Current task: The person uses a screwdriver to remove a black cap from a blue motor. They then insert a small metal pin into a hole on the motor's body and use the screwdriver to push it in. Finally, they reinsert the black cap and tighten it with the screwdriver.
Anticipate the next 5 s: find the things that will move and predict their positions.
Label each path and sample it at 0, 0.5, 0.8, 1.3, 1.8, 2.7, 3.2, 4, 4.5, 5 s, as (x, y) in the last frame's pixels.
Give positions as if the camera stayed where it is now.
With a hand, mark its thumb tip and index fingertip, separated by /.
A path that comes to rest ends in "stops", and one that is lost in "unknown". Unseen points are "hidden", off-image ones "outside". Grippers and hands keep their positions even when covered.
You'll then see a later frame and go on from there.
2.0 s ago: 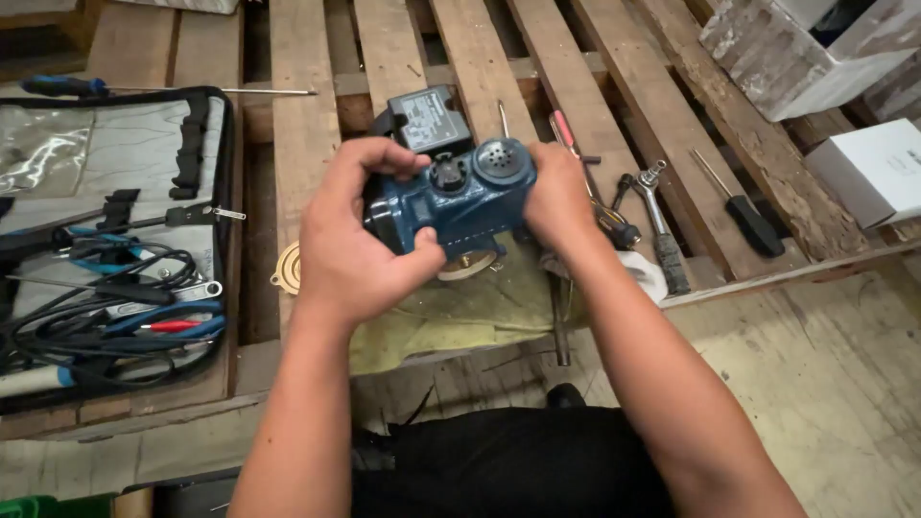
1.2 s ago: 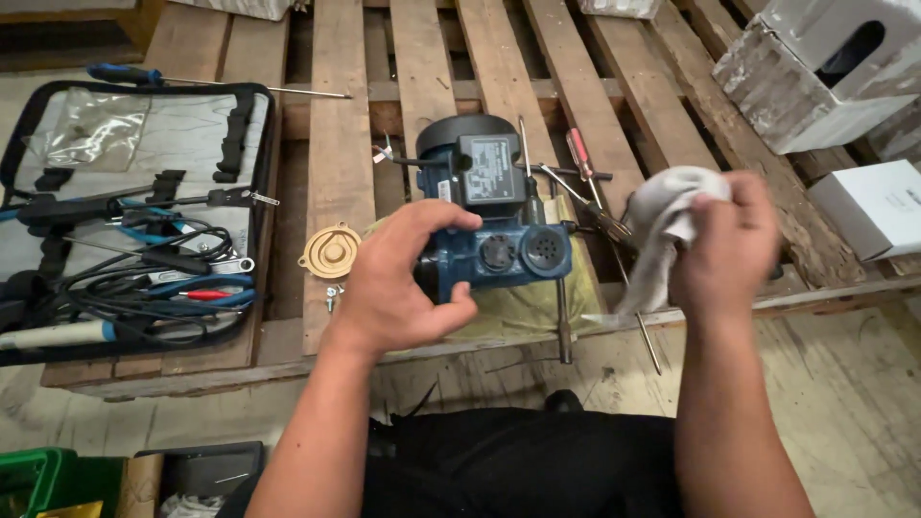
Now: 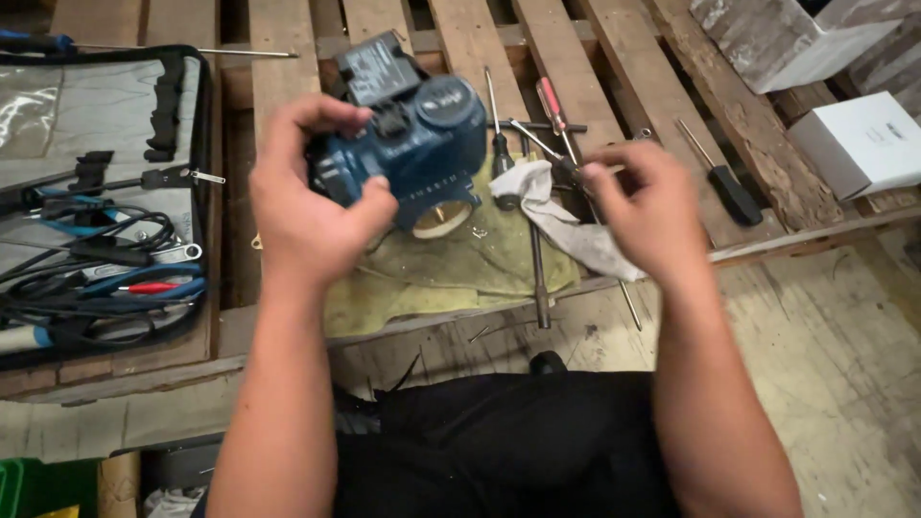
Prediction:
blue pump motor: (403, 137) (434, 138) (433, 135) (431, 138) (443, 132) (439, 110) (427, 116) (401, 124) (403, 126) (394, 129)
black slotted cap: (391, 122) (434, 115) (434, 113) (430, 110) (428, 105) (453, 118) (442, 125) (425, 127) (451, 130) (417, 125)
left hand: (369, 185)/(351, 119) (407, 171)/(389, 106) (408, 171)/(394, 105) (403, 168)/(386, 105) (408, 163)/(391, 99) (433, 173)/(403, 108) (418, 180)/(392, 112) (398, 181)/(369, 127) (430, 185)/(403, 149) (382, 175)/(354, 120)
right hand: (588, 169)/(584, 165) (483, 339)/(478, 337) (475, 343)/(468, 334) (471, 322)/(475, 332) (466, 332)/(475, 338) (556, 268)/(574, 277) (564, 251)/(572, 256) (463, 110)/(423, 100) (483, 102)/(439, 87) (471, 98)/(430, 88)

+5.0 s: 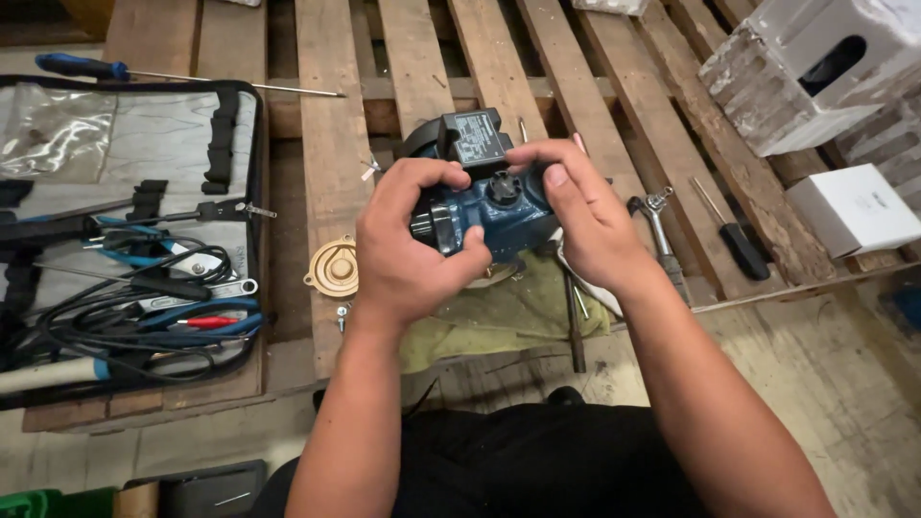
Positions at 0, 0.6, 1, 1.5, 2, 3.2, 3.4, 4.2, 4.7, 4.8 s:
blue pump motor: (482, 190) (502, 192) (517, 192) (516, 197) (516, 197) (504, 201) (505, 200) (506, 201) (484, 195) (480, 194)
black and yellow flathead screwdriver: (607, 219) (607, 219) (607, 219) (617, 216) (673, 213) (596, 241) (603, 219) (619, 232) (597, 257) (593, 253)
black slotted cap: (504, 189) (519, 199) (525, 194) (527, 196) (527, 196) (513, 197) (510, 195) (519, 197) (530, 191) (526, 187)
left hand: (473, 232)/(459, 185) (495, 232)/(480, 196) (493, 223)/(482, 196) (503, 246)/(448, 169) (473, 239)/(429, 169) (485, 241)/(452, 167) (484, 243)/(448, 167) (489, 245)/(448, 169) (526, 240)/(478, 203) (524, 238)/(473, 203)
right hand: (555, 170)/(513, 155) (655, 209)/(640, 193) (619, 240)/(627, 211) (633, 231)/(633, 206) (695, 247)/(687, 231) (625, 298)/(618, 243) (641, 262)/(620, 220) (654, 276)/(629, 218) (627, 323)/(609, 242) (620, 323)/(601, 238)

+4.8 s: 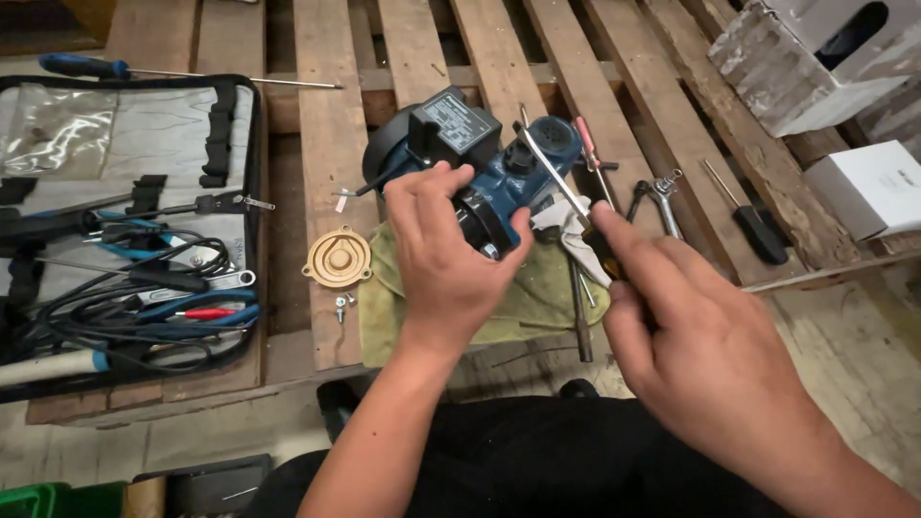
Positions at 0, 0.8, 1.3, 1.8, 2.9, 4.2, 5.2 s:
black and yellow flathead screwdriver: (590, 220) (585, 153) (613, 195) (539, 212) (644, 106) (567, 98) (552, 209)
black slotted cap: (520, 157) (524, 163) (520, 165) (515, 168) (516, 165) (534, 170) (515, 170)
left hand: (519, 211)/(465, 175) (514, 225)/(467, 181) (508, 227)/(452, 185) (506, 227)/(446, 186) (508, 229)/(442, 185) (516, 240)/(445, 190) (510, 233)/(442, 187)
right hand: (621, 296)/(599, 206) (631, 160)/(585, 143) (627, 255)/(617, 183) (536, 284)/(550, 218) (657, 163)/(644, 73) (633, 61)/(564, 65) (566, 267)/(560, 194)

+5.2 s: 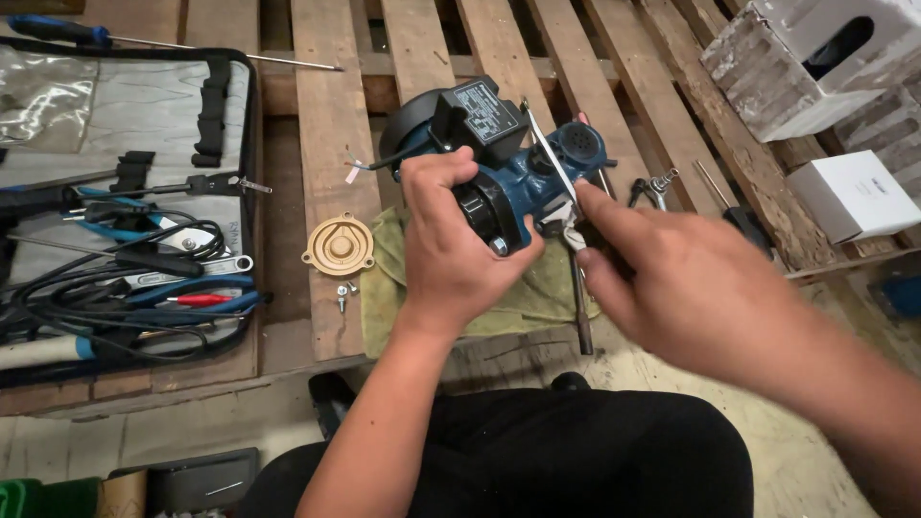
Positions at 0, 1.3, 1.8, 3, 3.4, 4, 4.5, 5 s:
black and yellow flathead screwdriver: (576, 201) (587, 200) (580, 122) (592, 158) (600, 84) (582, 183) (573, 134) (626, 141)
right hand: (587, 260)/(580, 187) (604, 253)/(583, 179) (635, 118)/(566, 108) (652, 176)/(584, 143) (604, 60)/(614, 65) (612, 256)/(580, 177) (628, 126)/(565, 125) (655, 191)/(619, 123)

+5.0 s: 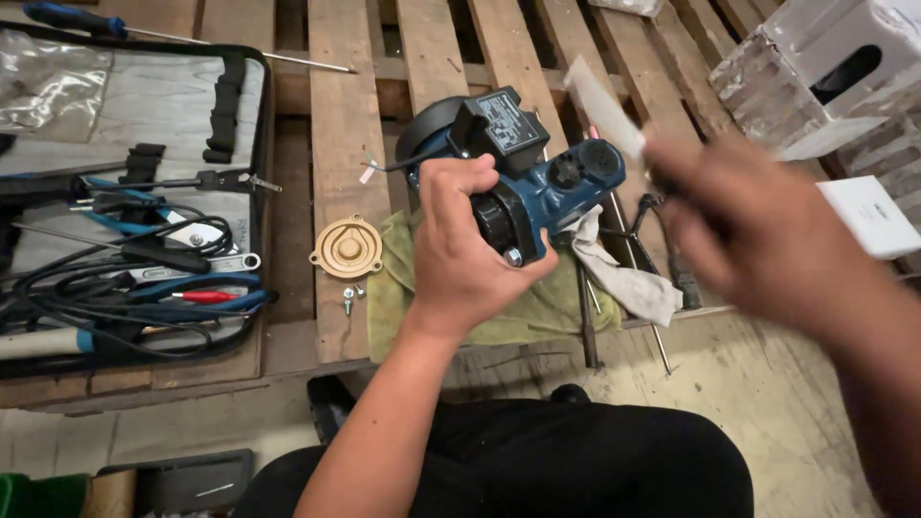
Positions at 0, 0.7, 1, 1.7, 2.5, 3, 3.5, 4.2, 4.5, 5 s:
black and yellow flathead screwdriver: (648, 158) (606, 166) (605, 120) (603, 189) (665, 143) (608, 204) (601, 182) (647, 161) (605, 189) (603, 185)
right hand: (674, 209)/(642, 140) (670, 163)/(596, 153) (612, 129)/(597, 101) (643, 247)/(607, 185) (688, 191)/(667, 135) (628, 254)/(602, 192) (651, 213)/(595, 176) (657, 199)/(650, 99) (641, 247)/(610, 182) (658, 236)/(604, 186)

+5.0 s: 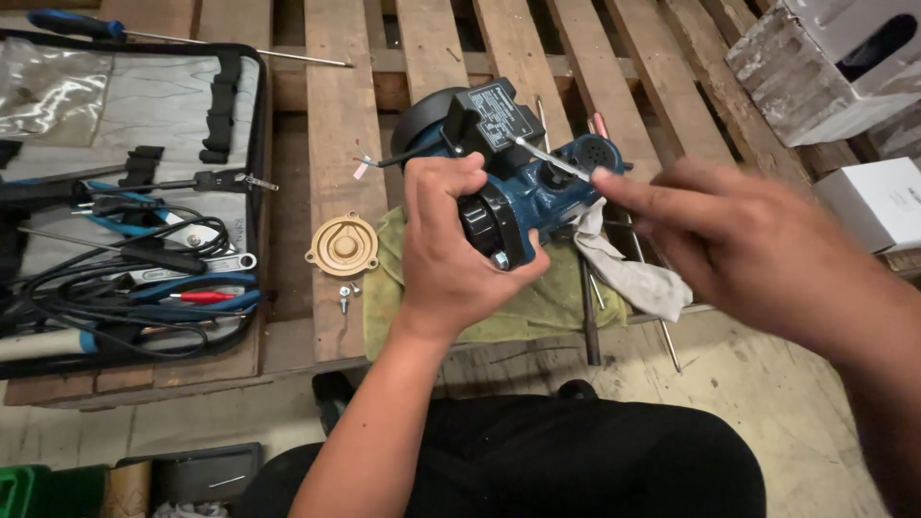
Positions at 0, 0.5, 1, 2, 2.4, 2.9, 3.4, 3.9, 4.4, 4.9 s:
black and yellow flathead screwdriver: (596, 180) (573, 126) (642, 51) (569, 227) (564, 225) (595, 137) (663, 129) (597, 174) (589, 164) (609, 172)
right hand: (655, 232)/(596, 181) (580, 102)/(569, 117) (682, 52)/(660, 44) (555, 273)/(571, 207) (544, 272)/(558, 218) (654, 148)/(591, 117) (596, 147)/(604, 129) (582, 200)/(530, 149) (538, 191)/(535, 117) (593, 184)/(539, 170)

